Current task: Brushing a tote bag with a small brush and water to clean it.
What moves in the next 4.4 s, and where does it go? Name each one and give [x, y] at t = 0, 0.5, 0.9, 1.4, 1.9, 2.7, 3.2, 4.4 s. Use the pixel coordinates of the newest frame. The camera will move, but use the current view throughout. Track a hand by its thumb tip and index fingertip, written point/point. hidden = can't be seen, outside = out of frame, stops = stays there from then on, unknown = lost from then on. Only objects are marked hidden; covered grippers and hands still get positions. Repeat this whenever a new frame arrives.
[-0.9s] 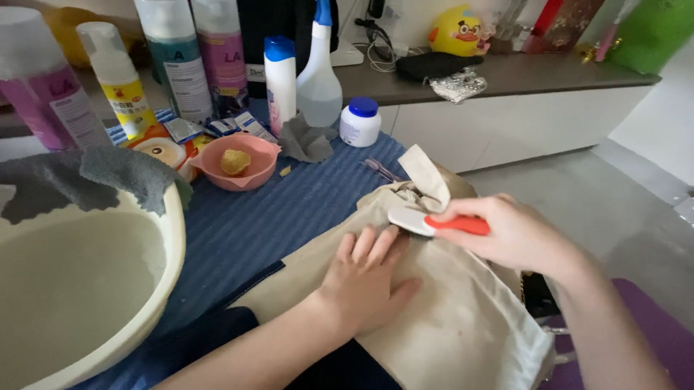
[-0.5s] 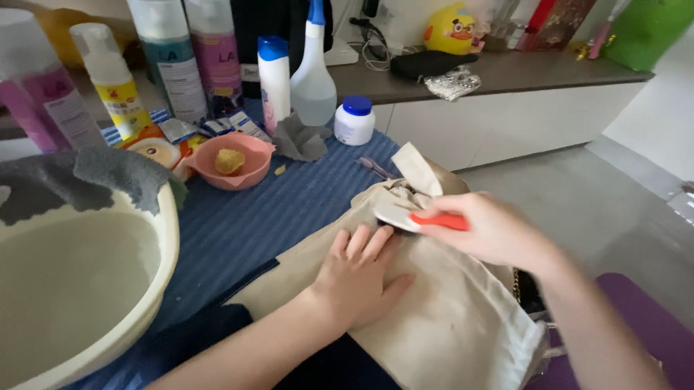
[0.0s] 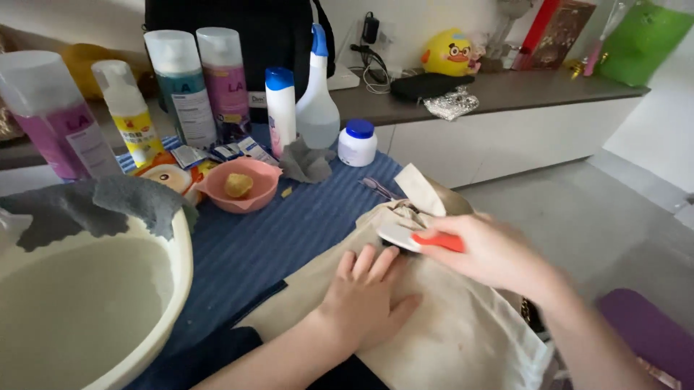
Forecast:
white brush with red handle: [419, 239] [436, 246] [412, 232] [493, 310] [427, 286] [390, 259] [387, 243] [415, 240]
beige and navy tote bag: [403, 325] [403, 325] [403, 325] [402, 336] [391, 340] [385, 342] [376, 350] [368, 351]
left hand: [421, 301]/[406, 254] [421, 299]/[404, 254] [419, 301]/[403, 250] [372, 267]/[368, 260] [332, 251]/[341, 238] [318, 250]/[320, 246] [284, 281]/[277, 281] [284, 291]/[282, 289]
right hand: [419, 247]/[425, 252] [438, 255]/[434, 250] [421, 246]/[417, 239] [505, 337]/[497, 312] [435, 317]/[430, 299] [404, 275]/[398, 262] [387, 270]/[392, 259] [414, 263]/[413, 243]

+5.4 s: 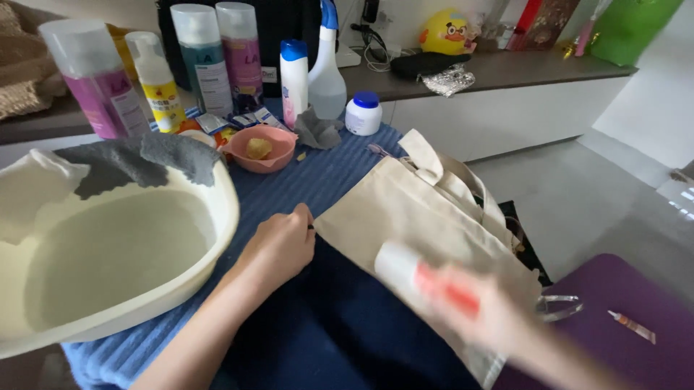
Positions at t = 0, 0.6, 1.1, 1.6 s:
white brush with red handle: [422, 278] [488, 273] [486, 262] [520, 288]
left hand: [312, 231]/[310, 232] [313, 234]/[311, 232] [312, 233]/[310, 231] [336, 287]/[321, 262]
right hand: [434, 286]/[434, 281] [490, 302]/[484, 285] [490, 288]/[485, 276] [509, 303]/[519, 313]

